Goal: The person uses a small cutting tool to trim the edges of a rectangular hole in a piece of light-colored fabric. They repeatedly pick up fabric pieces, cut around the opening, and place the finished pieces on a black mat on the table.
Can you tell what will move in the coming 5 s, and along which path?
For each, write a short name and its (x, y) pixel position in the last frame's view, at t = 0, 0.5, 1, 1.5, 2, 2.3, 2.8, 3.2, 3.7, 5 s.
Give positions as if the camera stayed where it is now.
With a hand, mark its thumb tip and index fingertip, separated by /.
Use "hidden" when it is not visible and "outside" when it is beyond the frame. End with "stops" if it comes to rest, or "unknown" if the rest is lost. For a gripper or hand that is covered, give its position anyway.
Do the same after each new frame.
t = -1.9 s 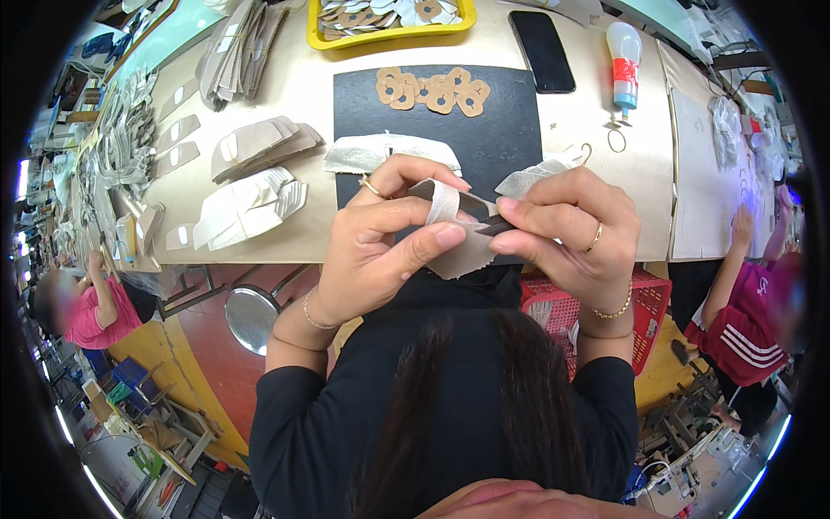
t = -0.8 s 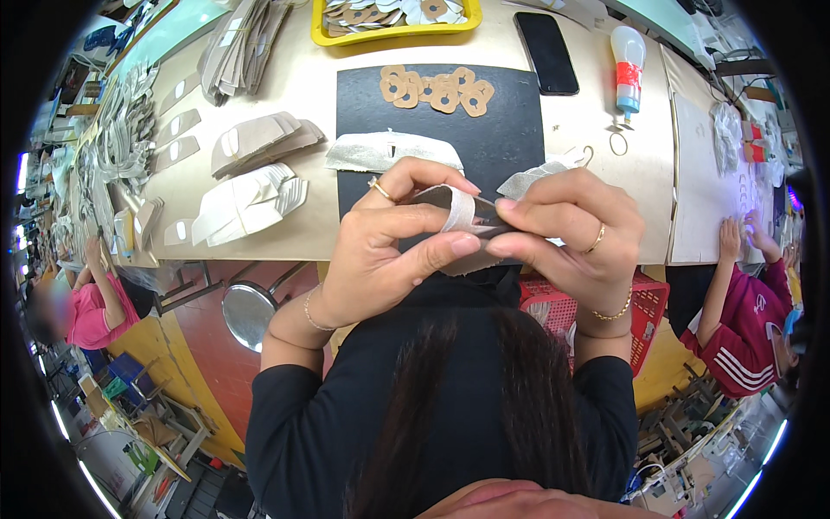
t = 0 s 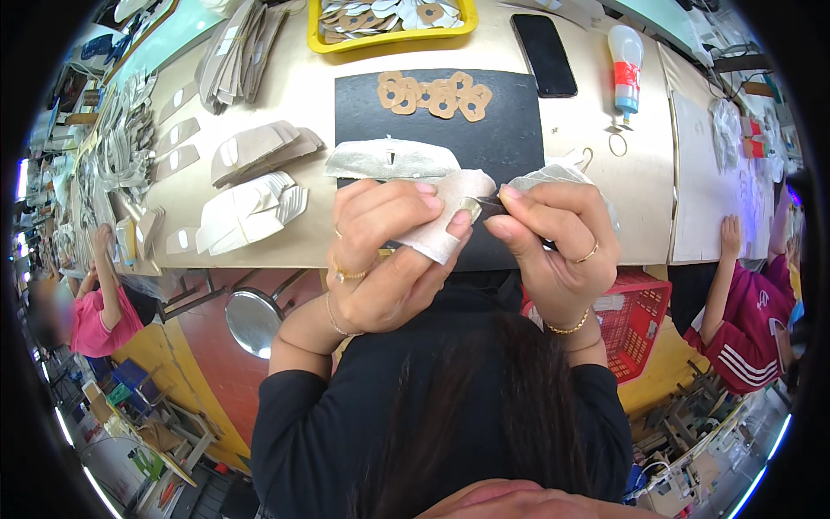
light fabric piece with rectangular hole: (451, 214) (455, 216) (457, 217) (458, 218) (455, 221) (456, 232) (457, 243) (457, 244) stops
small metal cutting blade: (492, 202) (495, 206) (497, 207) (498, 215) (500, 223) (497, 234) (496, 244) (494, 250) stops
left hand: (453, 228)/(448, 234) (452, 229)/(444, 240) (438, 229)/(461, 230) (436, 235)/(455, 235) (437, 243)/(447, 239) (441, 254)/(454, 244) (441, 261)/(450, 258) (437, 264)/(452, 259) (438, 268)/(459, 259) (444, 267)/(457, 263)

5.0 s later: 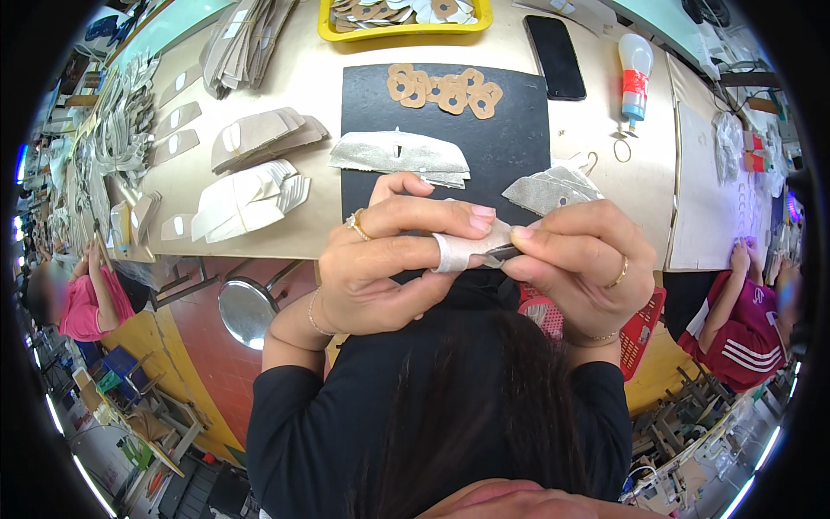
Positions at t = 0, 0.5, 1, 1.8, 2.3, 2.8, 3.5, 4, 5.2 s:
light fabric piece with rectangular hole: (472, 247) (472, 248) (473, 250) (470, 290) (469, 268) (493, 242) (470, 234) (468, 302) (461, 233)
small metal cutting blade: (504, 253) (505, 254) (498, 259) (529, 240) (573, 206) (506, 111) (516, 112) (476, 195) (513, 218)
small brown and white patch with keyhole: (482, 105) (482, 105) (482, 105) (482, 105) (482, 105) (482, 103) (490, 128) (458, 207) (460, 210)
left hand: (454, 264)/(470, 260) (446, 265)/(472, 265) (444, 268)/(466, 271) (453, 282)/(479, 278) (453, 239)/(481, 230) (461, 251)/(471, 197) (452, 236)/(459, 197) (450, 306)/(464, 284) (442, 235)/(444, 217)
right hand: (494, 269)/(518, 239) (494, 268)/(519, 241) (491, 274)/(513, 245) (514, 264)/(538, 222) (536, 229)/(568, 172) (488, 115)/(491, 91) (482, 120)/(496, 113) (459, 200)/(469, 186) (486, 231)/(494, 211)

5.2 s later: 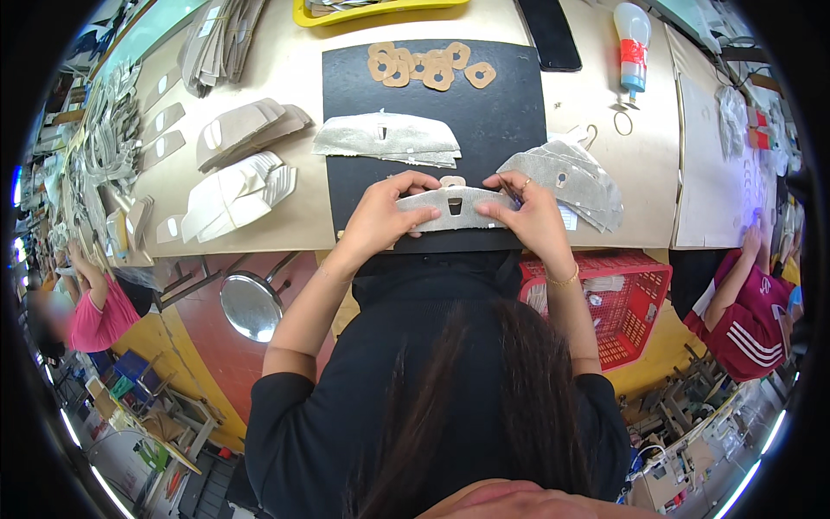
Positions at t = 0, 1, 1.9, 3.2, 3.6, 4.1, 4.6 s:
light fabric piece with rectangular hole: (455, 209) (452, 189) (452, 189) (452, 187) (458, 187) (460, 187) (552, 175)
small metal cutting blade: (510, 192) (503, 178) (502, 179) (496, 179) (496, 179) (496, 178) (619, 194)
small brown and white patch with keyhole: (453, 183) (453, 183) (453, 183) (453, 183) (482, 179) (518, 176) (552, 173)
left hand: (435, 212)/(437, 193) (437, 190)/(435, 168) (437, 190)/(437, 170) (433, 185)/(435, 165) (432, 201)/(451, 177) (444, 225)/(461, 186) (361, 134)/(354, 106)
right hand: (481, 206)/(490, 184) (477, 185)/(486, 168) (476, 187)/(488, 171) (476, 186)/(486, 170) (477, 186)/(486, 169) (477, 185)/(487, 169) (596, 183)/(609, 176)

